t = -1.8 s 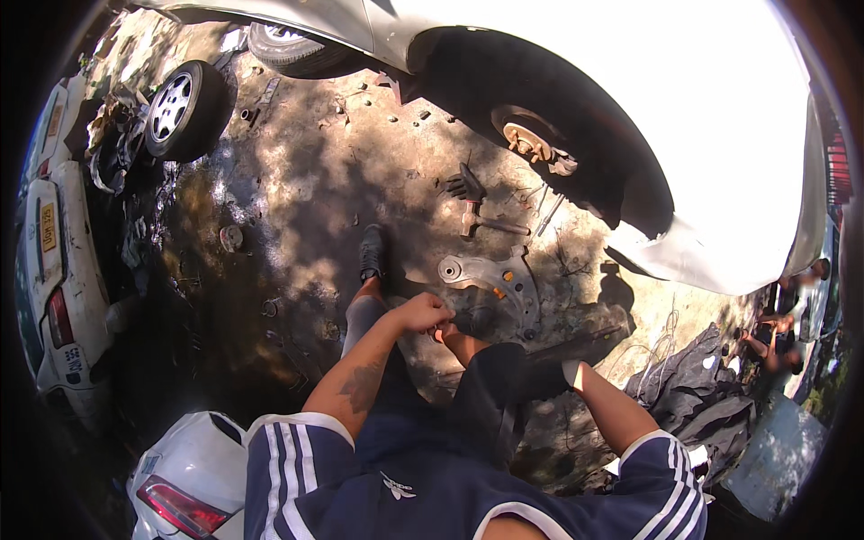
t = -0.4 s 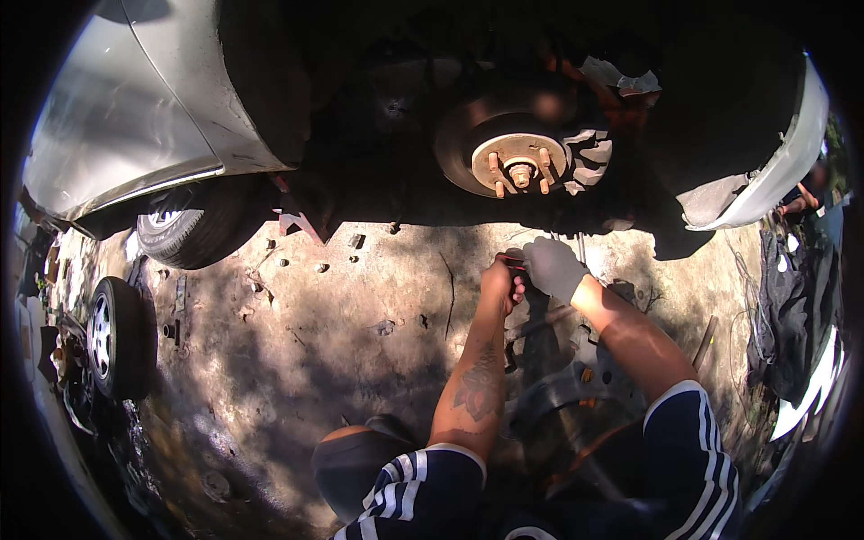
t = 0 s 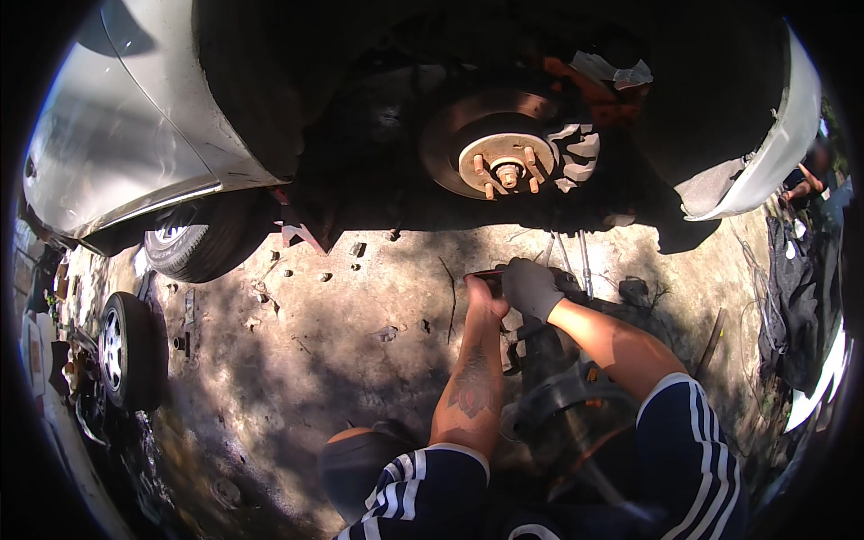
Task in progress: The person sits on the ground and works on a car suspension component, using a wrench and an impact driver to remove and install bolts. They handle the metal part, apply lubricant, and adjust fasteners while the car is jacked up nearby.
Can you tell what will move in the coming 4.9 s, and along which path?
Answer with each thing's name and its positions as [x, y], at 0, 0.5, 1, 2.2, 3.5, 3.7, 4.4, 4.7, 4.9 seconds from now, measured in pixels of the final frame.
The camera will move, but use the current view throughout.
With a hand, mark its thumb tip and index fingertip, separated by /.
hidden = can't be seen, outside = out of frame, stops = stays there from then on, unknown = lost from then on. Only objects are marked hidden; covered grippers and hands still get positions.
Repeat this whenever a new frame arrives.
left hand: [467, 271]/[483, 263] [453, 258]/[463, 252] [440, 258]/[445, 253] [424, 268]/[441, 263] [509, 316]/[486, 286] [520, 278]/[495, 267] [474, 233]/[488, 241] [419, 234]/[460, 237] [420, 227]/[450, 228]
right hand: [498, 278]/[500, 275] [494, 283]/[502, 282] [465, 316]/[470, 312] [471, 306]/[464, 288] [484, 305]/[484, 298] [499, 316]/[484, 296] [483, 338]/[478, 330] [504, 311]/[484, 289] [543, 269]/[531, 233]

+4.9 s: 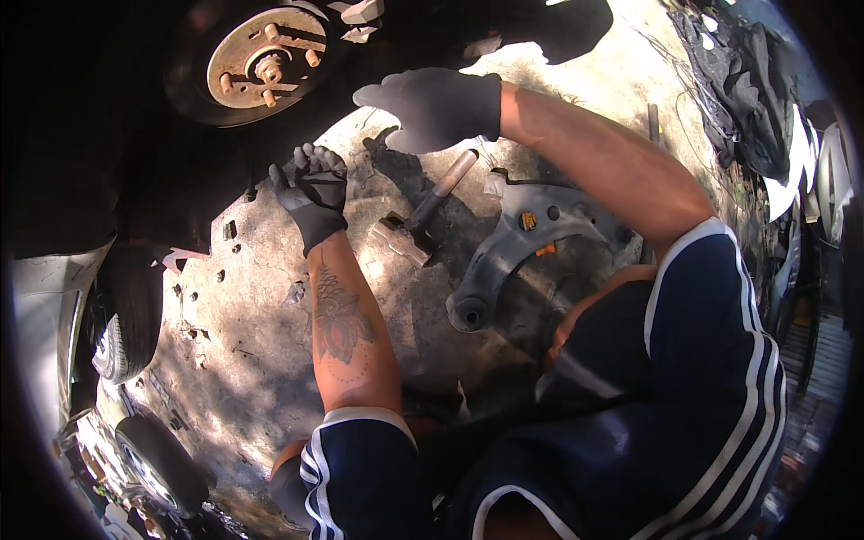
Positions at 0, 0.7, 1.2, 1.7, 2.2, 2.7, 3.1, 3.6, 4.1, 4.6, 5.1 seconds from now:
grey metal suspension control arm: [524, 232] [512, 241] [495, 242] [467, 252] [467, 252] [467, 252] [467, 252] [465, 250] [463, 247] [531, 252] [516, 253]
metal-handled club hammer: [425, 212] [442, 189] [363, 216] stops
silver combination wrench: hidden hidden hidden hidden hidden [386, 129] [408, 177] [527, 192] [527, 193] [554, 208] [547, 184]
silver combination wrench: hidden hidden hidden hidden hidden hidden [400, 185] [414, 211] [485, 245] [563, 287] [531, 276]
left hand: [267, 169]/[297, 150] [432, 221]/[412, 207] [377, 205]/[352, 218] [364, 203]/[360, 209] [227, 310]/[237, 306] [272, 227]/[290, 226] [411, 223]/[420, 191] [421, 215]/[408, 213] [453, 221]/[430, 204] [571, 299]/[539, 302] [539, 293]/[517, 293]
right hand: [399, 138]/[367, 107] [573, 222]/[579, 229] [560, 221]/[570, 231] [484, 186]/[488, 169] [440, 106]/[439, 99] [396, 134]/[401, 126] [416, 204]/[423, 190] [521, 207]/[530, 220] [526, 217]/[534, 230] [550, 235]/[550, 240] [541, 194]/[540, 208]

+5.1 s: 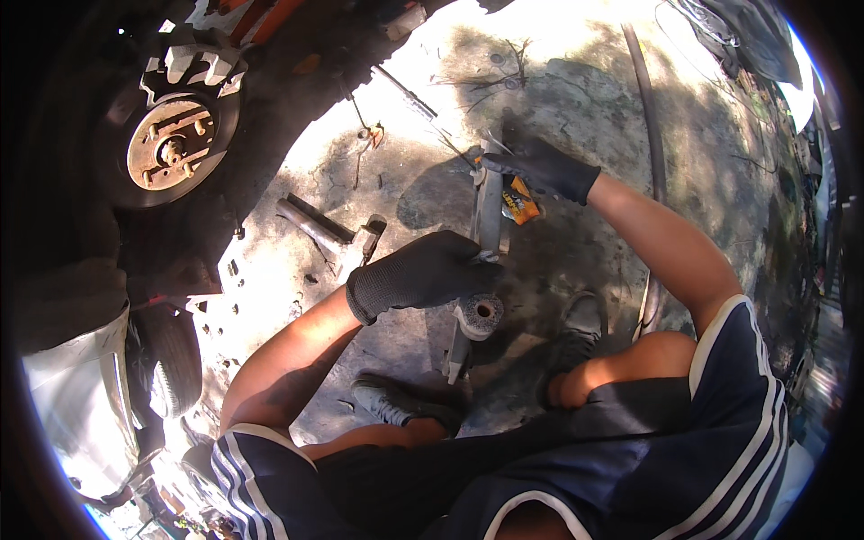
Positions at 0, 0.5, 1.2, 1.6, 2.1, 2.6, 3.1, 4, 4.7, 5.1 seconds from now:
grey metal suspension control arm: [487, 229] [465, 221] [475, 222] [471, 222] [467, 233] [468, 229] [478, 208] [466, 215] stops
silver combination wrench: [497, 144] [527, 110] [479, 133] [471, 148] [472, 152] [459, 150] [476, 111] [431, 134] stops
silver combination wrench: [486, 256] [454, 246] [464, 209] [455, 217] [459, 228] [480, 169] [490, 169] [502, 169] [510, 167] [512, 128]
left hand: [494, 276]/[477, 279] [457, 275]/[445, 264] [487, 243]/[448, 168] [483, 240]/[447, 176] [485, 243]/[449, 208] [480, 243]/[437, 210] [486, 244]/[453, 227] [476, 240]/[441, 220] [480, 239]/[448, 225] [480, 242]/[450, 222]
right hand: [486, 158]/[501, 172] [517, 111]/[519, 130] [464, 114]/[463, 142] [464, 123]/[448, 157] [460, 209]/[469, 201] [459, 189]/[468, 180] [504, 76]/[503, 84] [519, 172]/[512, 167] [513, 158]/[505, 162] [506, 131]/[500, 145]

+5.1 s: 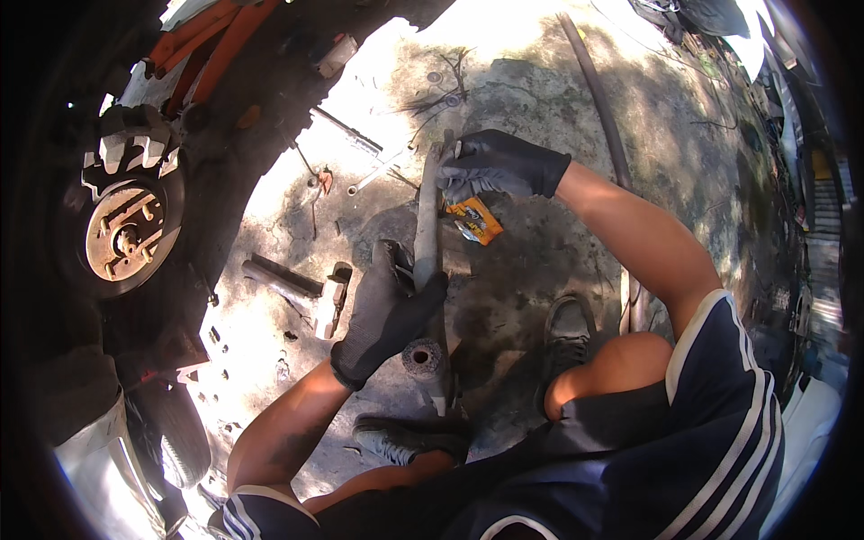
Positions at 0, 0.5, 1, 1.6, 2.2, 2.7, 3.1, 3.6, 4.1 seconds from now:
grey metal suspension control arm: [428, 250] [432, 251] [449, 256] [448, 264] [451, 270] stops
silver combination wrench: [377, 171] [377, 171] [377, 171] [376, 172] [363, 232] [365, 286] [380, 233] [427, 211] [427, 210]
left hand: [442, 279]/[409, 264] [445, 276]/[412, 263] [456, 276]/[433, 253] [369, 185]/[360, 177] [362, 239]/[367, 231] [385, 256]/[366, 239] [384, 251]/[377, 232] [423, 225]/[422, 201] [427, 230]/[423, 209]
right hand: [449, 157]/[446, 172] [443, 163]/[444, 177] [428, 183]/[441, 179] [424, 194]/[433, 190] [431, 193]/[437, 186] [427, 189]/[429, 180] [437, 190]/[440, 178] [434, 189]/[441, 188] [434, 186]/[440, 179]

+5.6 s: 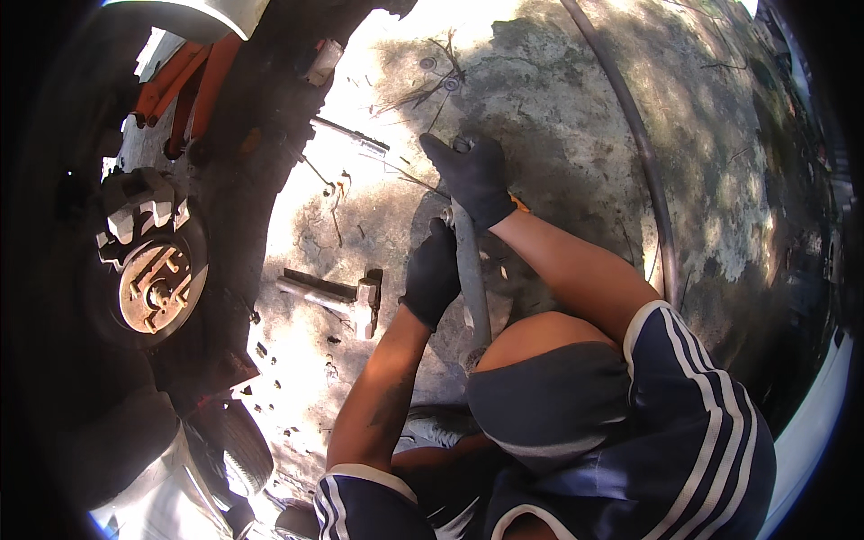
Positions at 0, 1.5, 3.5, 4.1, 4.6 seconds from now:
grey metal suspension control arm: [470, 263] [514, 279] [547, 294] [551, 290] [528, 305]
silver combination wrench: [447, 221] [485, 262] [511, 274] [527, 275] hidden
silver combination wrench: [462, 144] [502, 204] [552, 201] hidden hidden
left hand: [472, 252]/[444, 228] [485, 281]/[473, 273] [509, 285]/[511, 313] [526, 301]/[522, 300] [504, 292]/[506, 304]
right hand: [432, 141]/[457, 165] [495, 167]/[492, 196] [528, 221]/[548, 194] [542, 223]/[561, 199] [516, 215]/[538, 205]

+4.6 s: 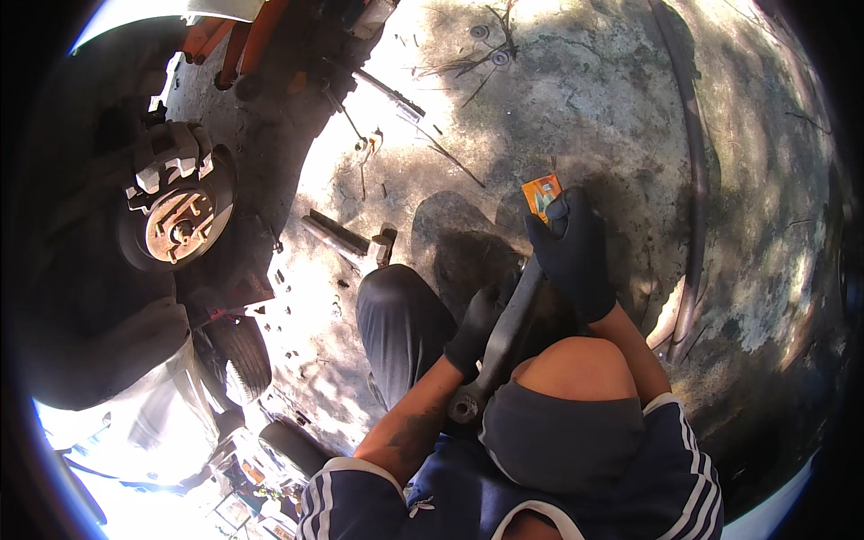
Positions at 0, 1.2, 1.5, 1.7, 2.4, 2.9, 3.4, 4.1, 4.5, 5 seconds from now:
grey metal suspension control arm: [516, 310] [487, 294] [489, 297] [491, 299] [490, 299] [490, 300] [443, 281] [437, 300] [436, 296] [423, 253]
silver combination wrench: hidden hidden hidden hidden hidden [417, 267] [412, 283] hidden hidden hidden
silver combination wrench: hidden hidden hidden [504, 251] [503, 242] [515, 240] [486, 206] [397, 223] [408, 213] [583, 23]
left hand: [510, 283]/[511, 294] [482, 289]/[476, 264] [484, 287]/[476, 261] [491, 292]/[477, 257] [486, 282]/[477, 263] [428, 256]/[420, 259] [463, 346]/[445, 316] [399, 281]/[391, 276] [396, 284]/[394, 280] [365, 170]/[346, 168]
right hand: [532, 216]/[558, 211] [510, 201]/[489, 215] [504, 205]/[491, 218] [503, 215]/[491, 226] [501, 224]/[497, 228] [510, 226]/[515, 226] [470, 234]/[483, 235] [391, 253]/[399, 237] [393, 233]/[401, 220] [577, 50]/[572, 28]

